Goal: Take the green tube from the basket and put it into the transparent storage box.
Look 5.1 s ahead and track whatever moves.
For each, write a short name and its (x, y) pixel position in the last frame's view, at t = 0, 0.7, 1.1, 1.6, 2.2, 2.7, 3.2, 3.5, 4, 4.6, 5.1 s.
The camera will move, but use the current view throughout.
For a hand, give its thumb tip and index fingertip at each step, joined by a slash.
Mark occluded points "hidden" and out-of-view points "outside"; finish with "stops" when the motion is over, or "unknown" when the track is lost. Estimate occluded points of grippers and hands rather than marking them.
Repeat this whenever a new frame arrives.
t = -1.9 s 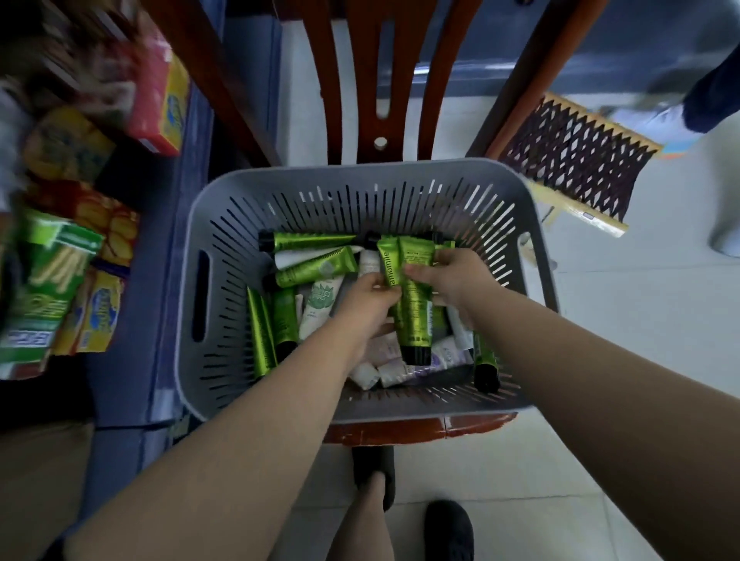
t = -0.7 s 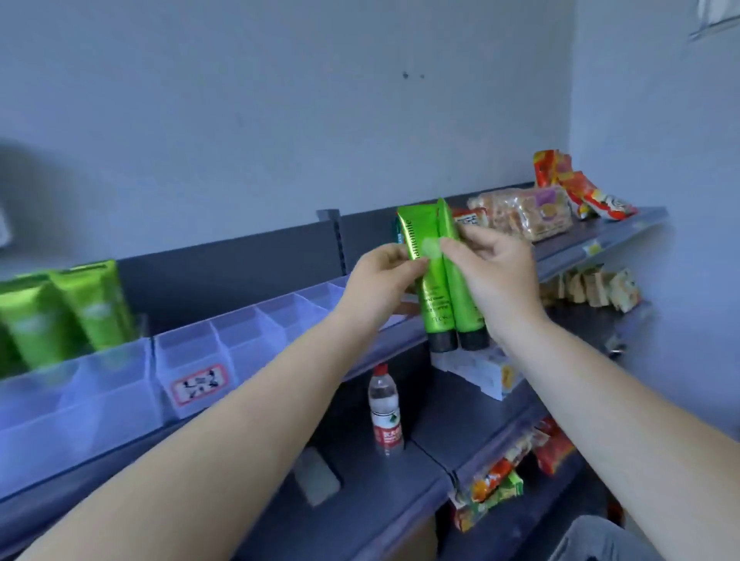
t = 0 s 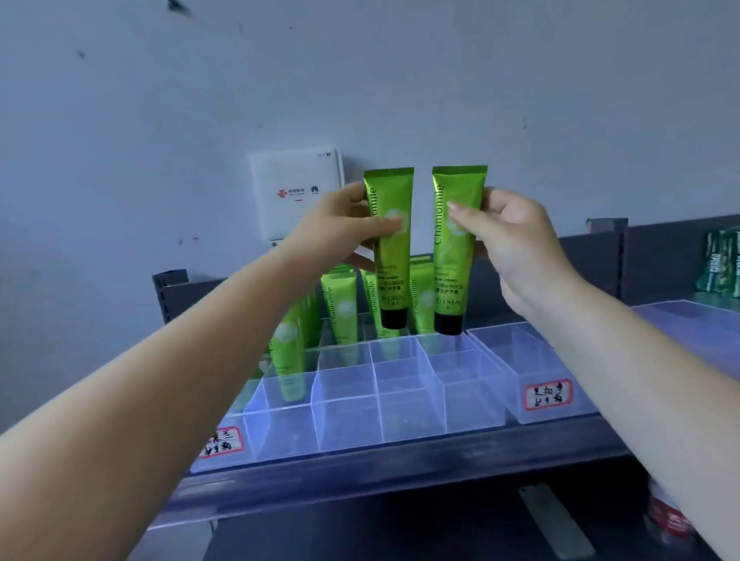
green tube with black cap: (391, 246) (333, 280) (337, 302) (332, 319) (330, 327) (328, 320) hidden hidden hidden hidden hidden
green tube with black cap: (454, 249) (363, 283) (362, 300) (351, 326) (343, 339) stops
left hand: (401, 219)/(400, 206) (340, 249)/(328, 240) (348, 271)/(335, 265) (331, 292)/(326, 288) (322, 296)/(331, 296) (329, 289)/(339, 294) (317, 220)/(324, 224) (392, 284)/(398, 276) (739, 440)/(730, 425) outside outside
right hand: (446, 207)/(445, 200) (356, 254)/(358, 239) (356, 277)/(360, 264) (344, 301)/(349, 288) (337, 318)/(337, 299) (333, 326)/(336, 310) (361, 284)/(362, 279) (446, 267)/(434, 269) outside unknown

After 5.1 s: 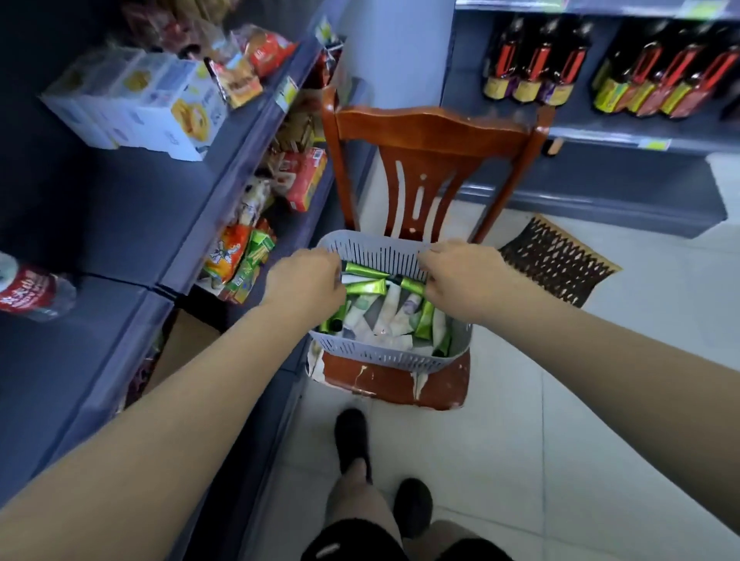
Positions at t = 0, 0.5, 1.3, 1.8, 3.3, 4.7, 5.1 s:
green tube with black cap: (425, 318) (425, 318) (422, 327) (412, 282) hidden hidden hidden
left hand: (337, 275)/(333, 272) (356, 287)/(356, 277) (362, 296)/(363, 286) (367, 279)/(365, 278) unknown
right hand: (424, 272)/(423, 262) (429, 296)/(429, 291) (430, 313)/(420, 306) (409, 291)/(414, 283) unknown

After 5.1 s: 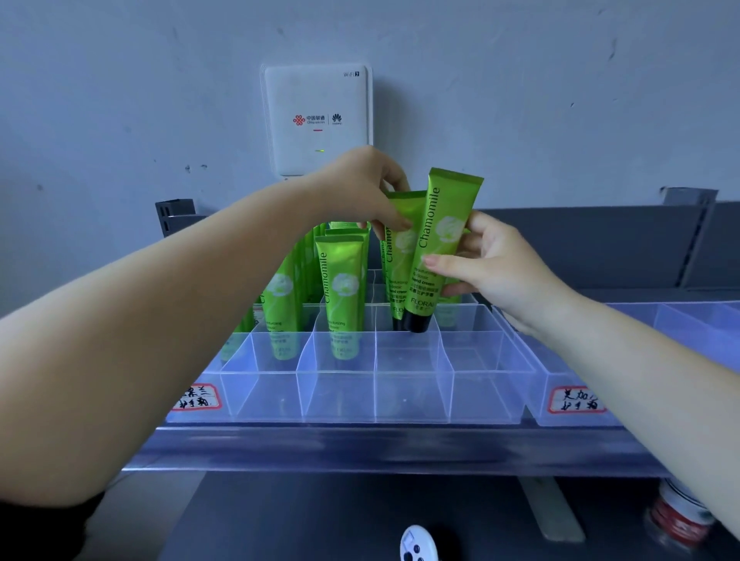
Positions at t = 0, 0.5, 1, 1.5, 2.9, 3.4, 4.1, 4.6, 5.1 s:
green tube with black cap: (401, 259) (396, 272) (388, 281) (384, 282) hidden hidden hidden hidden hidden
green tube with black cap: (438, 250) (422, 287) (409, 295) (401, 301) hidden hidden hidden hidden hidden
left hand: (409, 226)/(407, 212) (404, 231)/(409, 221) (388, 246)/(402, 225) (393, 233)/(407, 231) outside unknown
right hand: (418, 258)/(423, 226) (410, 284)/(406, 262) (399, 297)/(397, 280) (389, 306)/(390, 285) outside unknown

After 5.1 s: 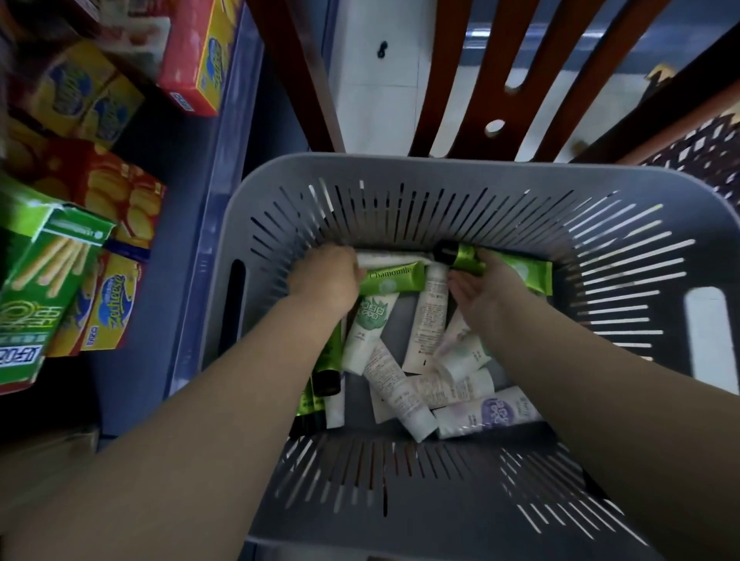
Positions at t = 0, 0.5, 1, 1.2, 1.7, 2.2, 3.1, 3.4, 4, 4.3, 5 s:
green tube with black cap: (376, 280) (384, 282) (369, 284) (370, 327) hidden hidden hidden hidden hidden hidden hidden
green tube with black cap: (495, 265) (486, 284) (502, 297) (664, 329) hidden hidden hidden hidden hidden hidden hidden
left hand: (361, 264)/(352, 261) (381, 297)/(376, 264) (398, 275)/(372, 247) (438, 264)/(370, 211) unknown
right hand: (471, 243)/(458, 256) (461, 281)/(465, 296) (484, 311)/(497, 295) (654, 429)/(610, 335) unknown

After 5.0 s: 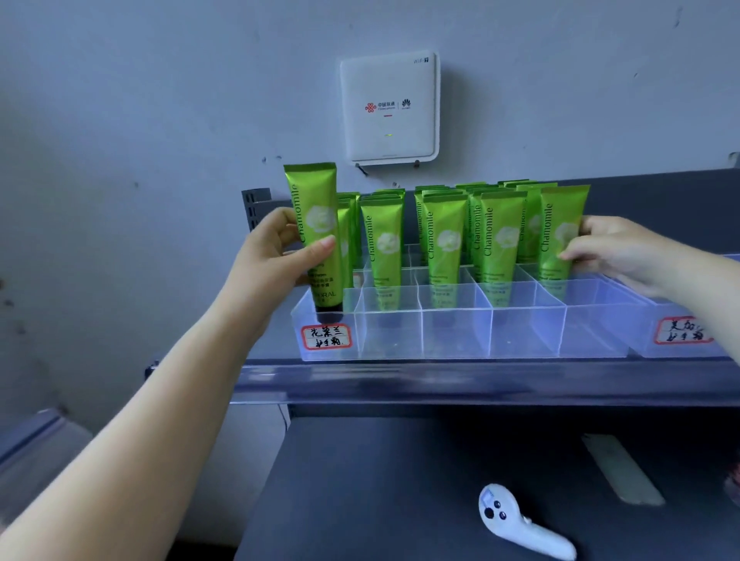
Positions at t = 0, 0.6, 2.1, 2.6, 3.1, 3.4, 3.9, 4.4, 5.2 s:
green tube with black cap: (319, 241) (328, 272) hidden hidden hidden hidden hidden hidden hidden
green tube with black cap: (558, 241) (554, 239) (619, 256) stops
left hand: (332, 236)/(326, 220) (340, 276)/(332, 259) outside outside outside outside outside outside outside
right hand: (559, 256)/(547, 245) (562, 259)/(537, 242) outside unknown

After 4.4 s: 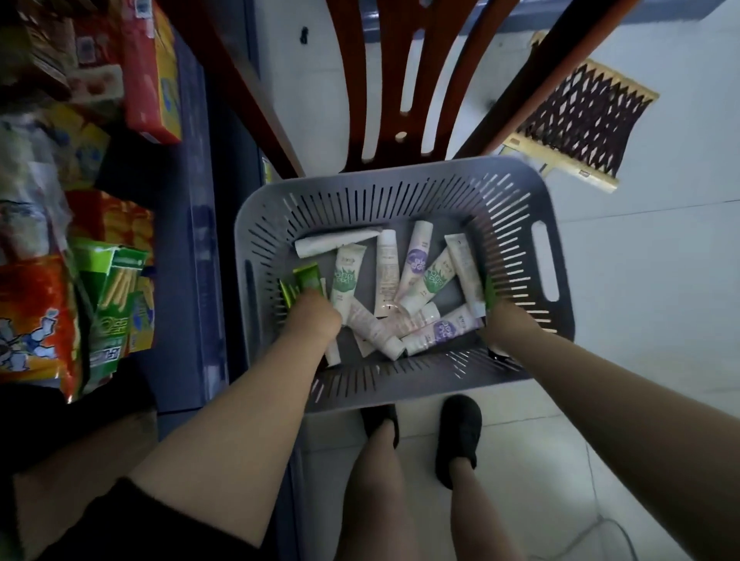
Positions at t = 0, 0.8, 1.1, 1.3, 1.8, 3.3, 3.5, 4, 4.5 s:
green tube with black cap: (310, 289) (324, 290) (334, 300) (336, 268) hidden hidden hidden hidden hidden
green tube with black cap: (494, 315) (419, 271) (413, 265) (417, 245) hidden hidden hidden hidden hidden
left hand: (329, 314)/(322, 304) (324, 294)/(316, 292) (348, 298)/(343, 292) (356, 269)/(337, 249) unknown
right hand: (486, 325)/(492, 317) (412, 281)/(411, 269) (406, 267)/(404, 258) (409, 230)/(401, 228) unknown

